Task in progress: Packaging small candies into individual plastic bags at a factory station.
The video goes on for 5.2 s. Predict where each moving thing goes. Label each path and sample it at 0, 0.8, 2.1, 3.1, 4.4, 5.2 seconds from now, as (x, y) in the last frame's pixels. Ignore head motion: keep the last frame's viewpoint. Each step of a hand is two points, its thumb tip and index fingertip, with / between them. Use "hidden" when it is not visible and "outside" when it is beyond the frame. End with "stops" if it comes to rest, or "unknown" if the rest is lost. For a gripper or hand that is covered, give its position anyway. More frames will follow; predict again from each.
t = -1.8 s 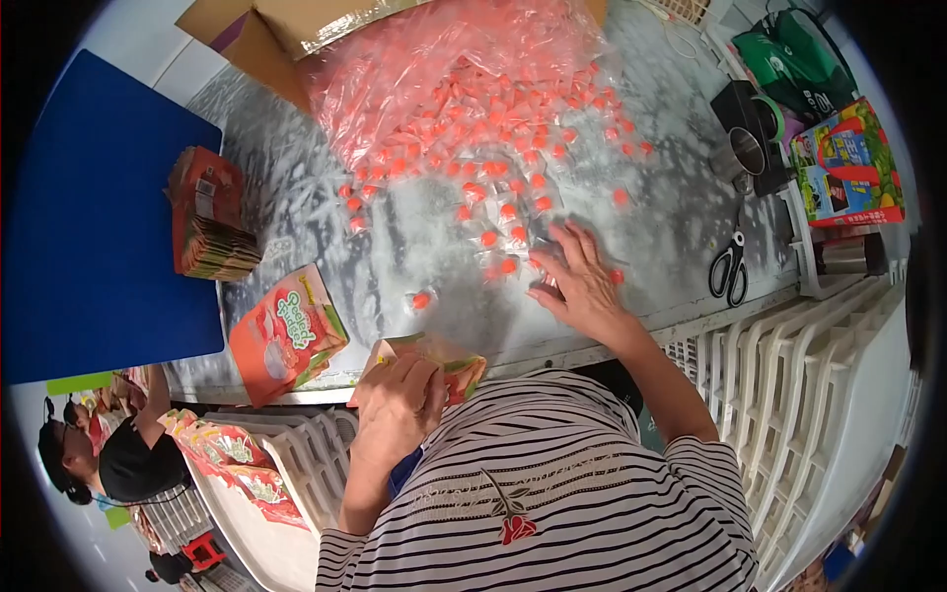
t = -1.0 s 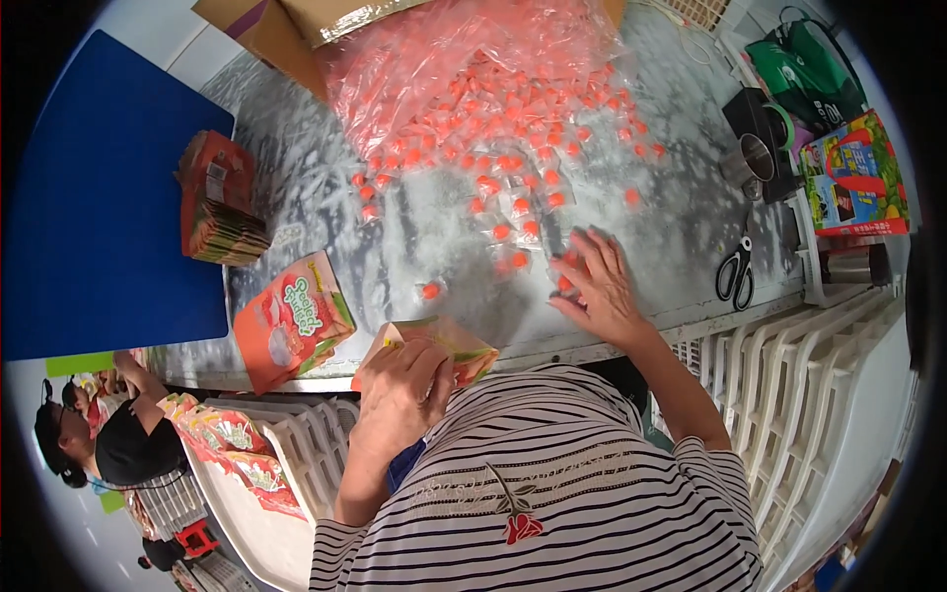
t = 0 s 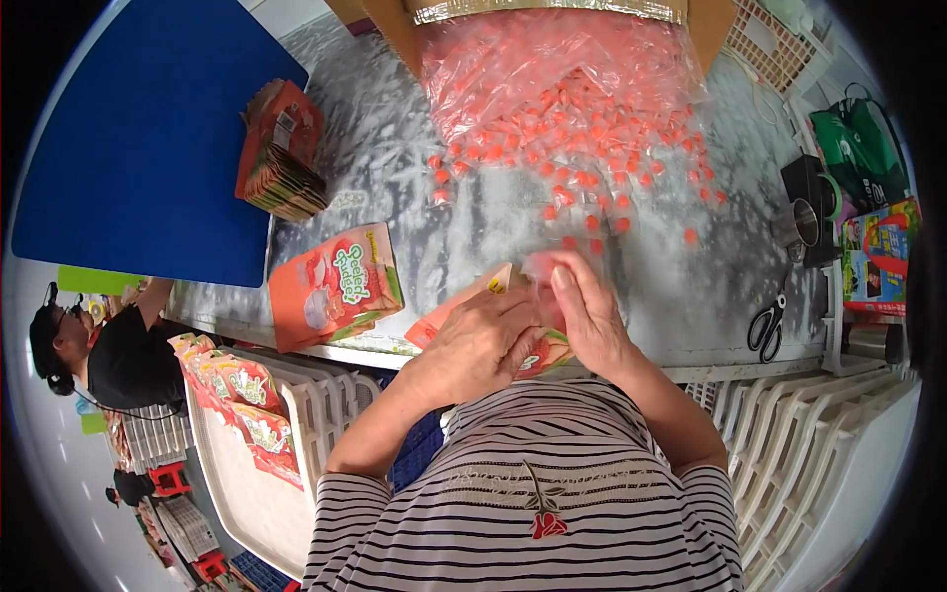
red Peeled Fudge pouch: (488, 323) (488, 327) (404, 333) (434, 334) (458, 324) (509, 315)
handful of wrapped red candies: hidden hidden hidden (568, 258) (560, 296) (541, 291)
left hand: (531, 337)/(537, 325) (548, 367)/(554, 348) (403, 357)/(399, 352) (418, 350)/(412, 355) (453, 346)/(445, 345) (511, 333)/(508, 325)
right hand: (556, 269)/(539, 263) (542, 333)/(529, 305) (529, 309)/(519, 286) (582, 241)/(581, 219) (552, 306)/(565, 270) (571, 285)/(559, 260)

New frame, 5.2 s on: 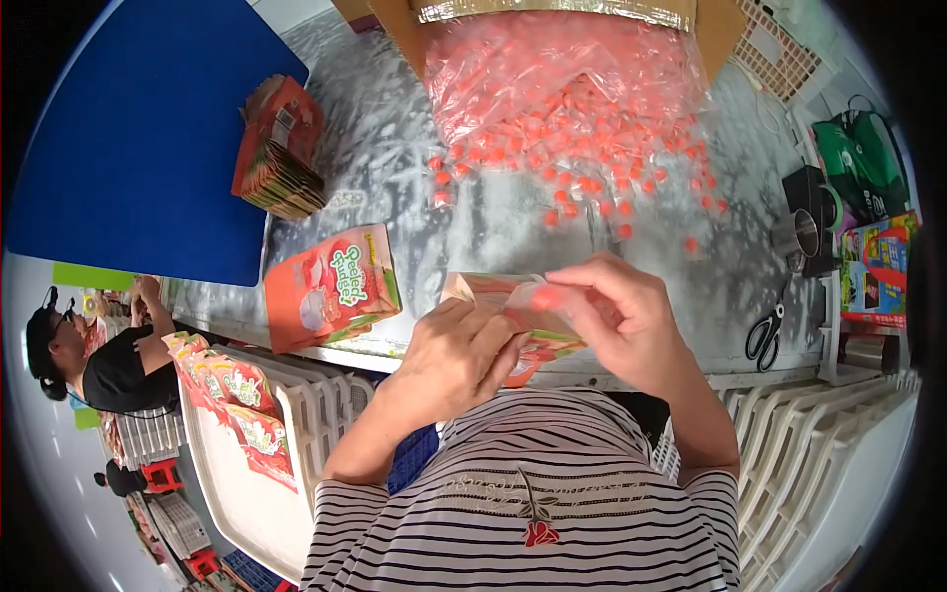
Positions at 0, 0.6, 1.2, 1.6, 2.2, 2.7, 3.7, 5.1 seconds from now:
red Peeled Fudge pouch: (511, 323) (491, 315) (525, 317) (519, 322) (506, 328) (509, 325) (504, 327) (499, 321)
handful of wrapped red candies: hidden hidden hidden hidden (566, 220) (581, 265) (586, 278) (510, 276)
left hand: (512, 340)/(509, 332) (518, 353)/(522, 341) (518, 347)/(517, 340) (514, 355)/(514, 346) (496, 353)/(492, 346) (499, 353)/(495, 345) (496, 353)/(491, 347) (521, 345)/(517, 337)
right hand: (575, 294)/(563, 268) (521, 297)/(515, 259) (637, 300)/(639, 285) (563, 284)/(564, 272) (548, 245)/(550, 221) (590, 247)/(596, 221) (583, 270)/(583, 257) (501, 252)/(504, 245)

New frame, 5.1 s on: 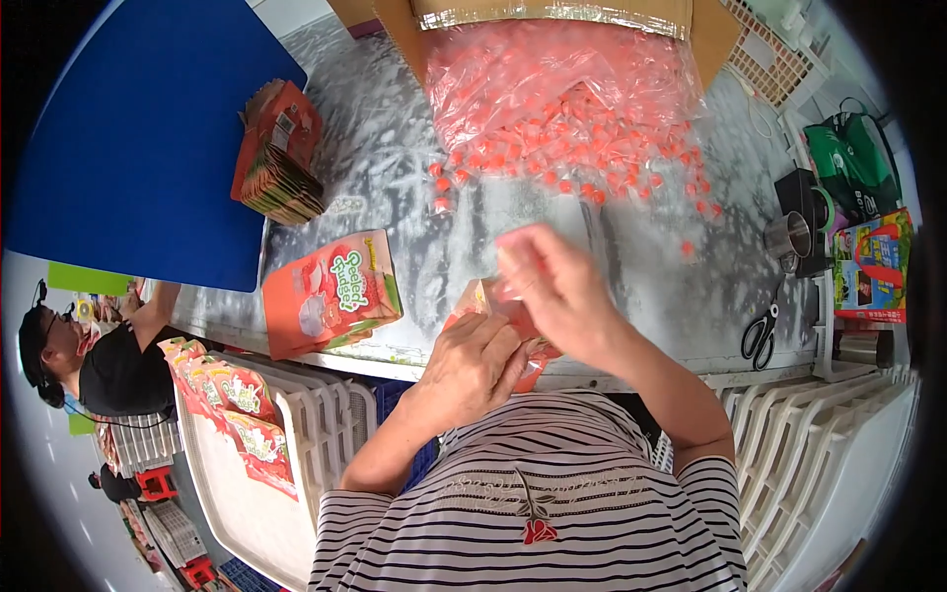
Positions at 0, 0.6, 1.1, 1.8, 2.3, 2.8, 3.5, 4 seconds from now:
red Peeled Fudge pouch: (500, 326) (497, 341) (545, 352) (558, 378) (543, 343) (545, 348) (549, 346) (556, 345)
left hand: (522, 348)/(519, 340) (479, 376)/(443, 306) (533, 356)/(551, 310) (546, 369)/(564, 331) (497, 306)/(522, 309) (502, 306)/(526, 303) (537, 315)/(538, 299) (516, 308)/(526, 306)
right hand: (503, 257)/(505, 250) (557, 372)/(549, 363) (565, 400)/(566, 353) (580, 394)/(591, 386) (570, 307)/(596, 260) (582, 302)/(576, 298) (573, 311)/(565, 297) (573, 312)/(564, 297)

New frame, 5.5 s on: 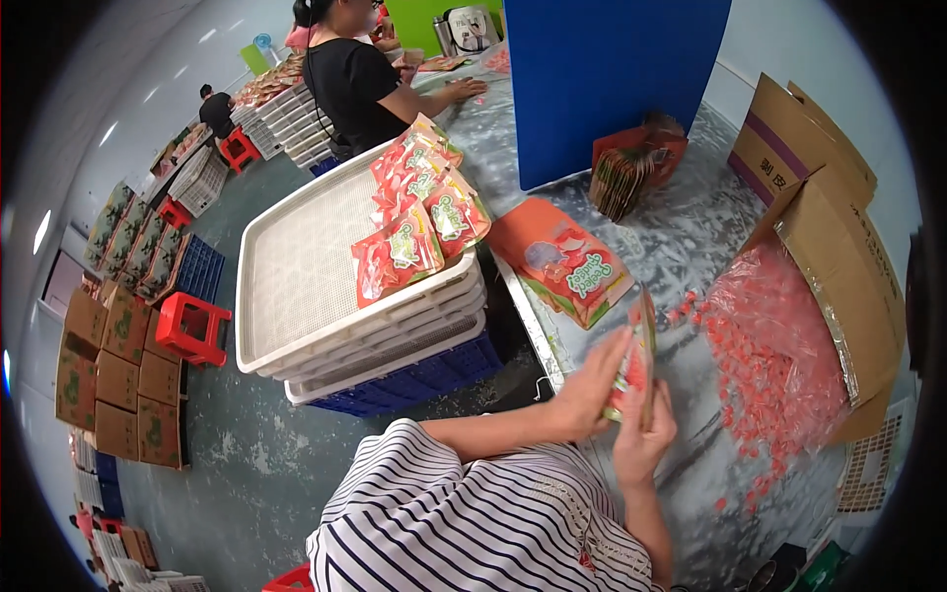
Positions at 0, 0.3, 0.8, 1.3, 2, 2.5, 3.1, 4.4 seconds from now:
red Peeled Fudge pouch: (633, 367) (438, 209) (385, 220) stops
red Peeled Fudge pouch: (562, 260) (562, 260) (562, 260) (562, 260) (562, 260) (562, 265) (562, 263) (614, 379)
left hand: (619, 415)/(629, 336) (423, 241)/(408, 189) (511, 253)/(506, 219) (591, 316)/(595, 288) (574, 268)/(578, 247) (576, 271)/(578, 251) (575, 269)/(577, 250) (588, 406)/(607, 400)
right hand: (639, 392)/(636, 378) (602, 395)/(604, 380) (635, 423)/(627, 420) (628, 425)/(619, 422) (622, 367)/(616, 362) (605, 318)/(603, 320) (595, 310)/(593, 320) (621, 405)/(628, 419)

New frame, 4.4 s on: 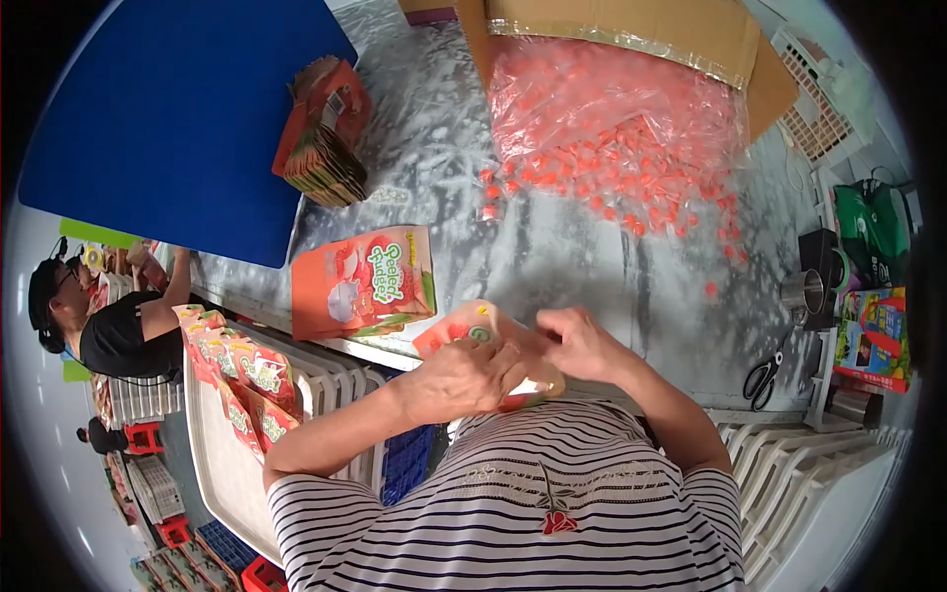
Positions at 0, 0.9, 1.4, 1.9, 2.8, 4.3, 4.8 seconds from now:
red Peeled Fudge pouch: (488, 352) (490, 336) (478, 331) (505, 333) (518, 342) (551, 321) (540, 336)
handful of wrapped red candies: (494, 192) (494, 192) (506, 182) (591, 275) (593, 316) (594, 323) hidden
handful of wrapped red candies: hidden hidden hidden hidden hidden (637, 218) (619, 211)
left hand: (499, 384)/(507, 364) (521, 369)/(515, 363) (518, 362)/(513, 357) (524, 367)/(519, 358) (525, 374)/(529, 361) (567, 371)/(575, 356) (538, 358)/(538, 349)
right hand: (528, 337)/(549, 336) (514, 261)/(527, 222) (475, 213)/(484, 178) (564, 317)/(553, 289) (583, 328)/(588, 278) (573, 347)/(575, 347) (593, 231)/(597, 202)

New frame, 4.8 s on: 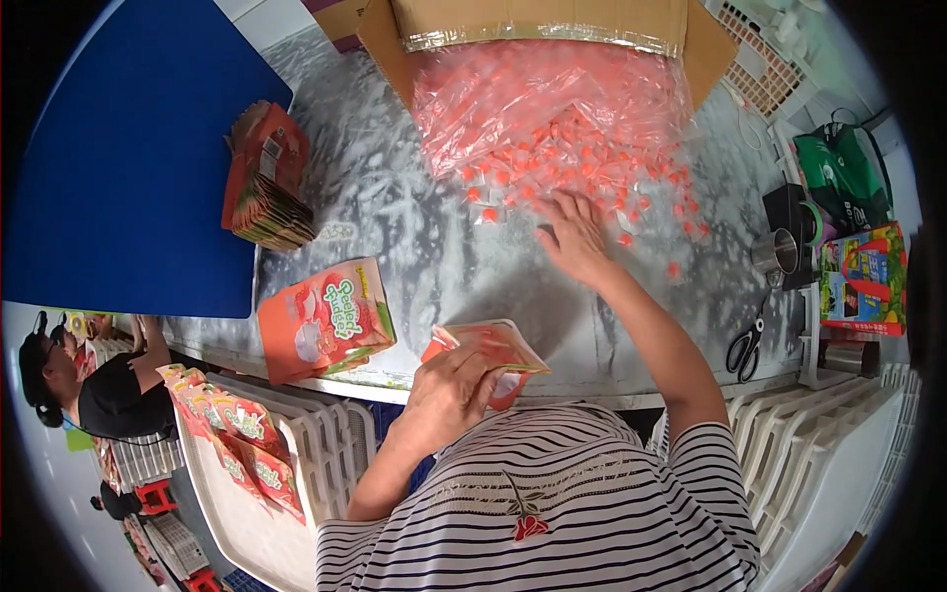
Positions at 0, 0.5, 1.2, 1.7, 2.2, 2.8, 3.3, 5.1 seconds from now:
handful of wrapped red candies: (562, 207) (527, 245) (518, 255) (528, 267) (552, 294) (527, 303) hidden hidden
handful of wrapped red candies: hidden hidden hidden hidden hidden hidden (623, 223) (615, 298)
left hand: (495, 373)/(492, 365) (493, 364)/(485, 362) (485, 370)/(482, 363) (480, 373)/(479, 366) (481, 371)/(480, 363) (518, 358)/(518, 350) (508, 360)/(513, 345) (488, 362)/(485, 353)
right hand: (541, 231)/(541, 201) (524, 255)/(521, 230) (510, 262)/(505, 244) (523, 281)/(541, 233) (547, 298)/(547, 281) (535, 278)/(522, 278) (535, 333)/(536, 302) (622, 280)/(630, 258)

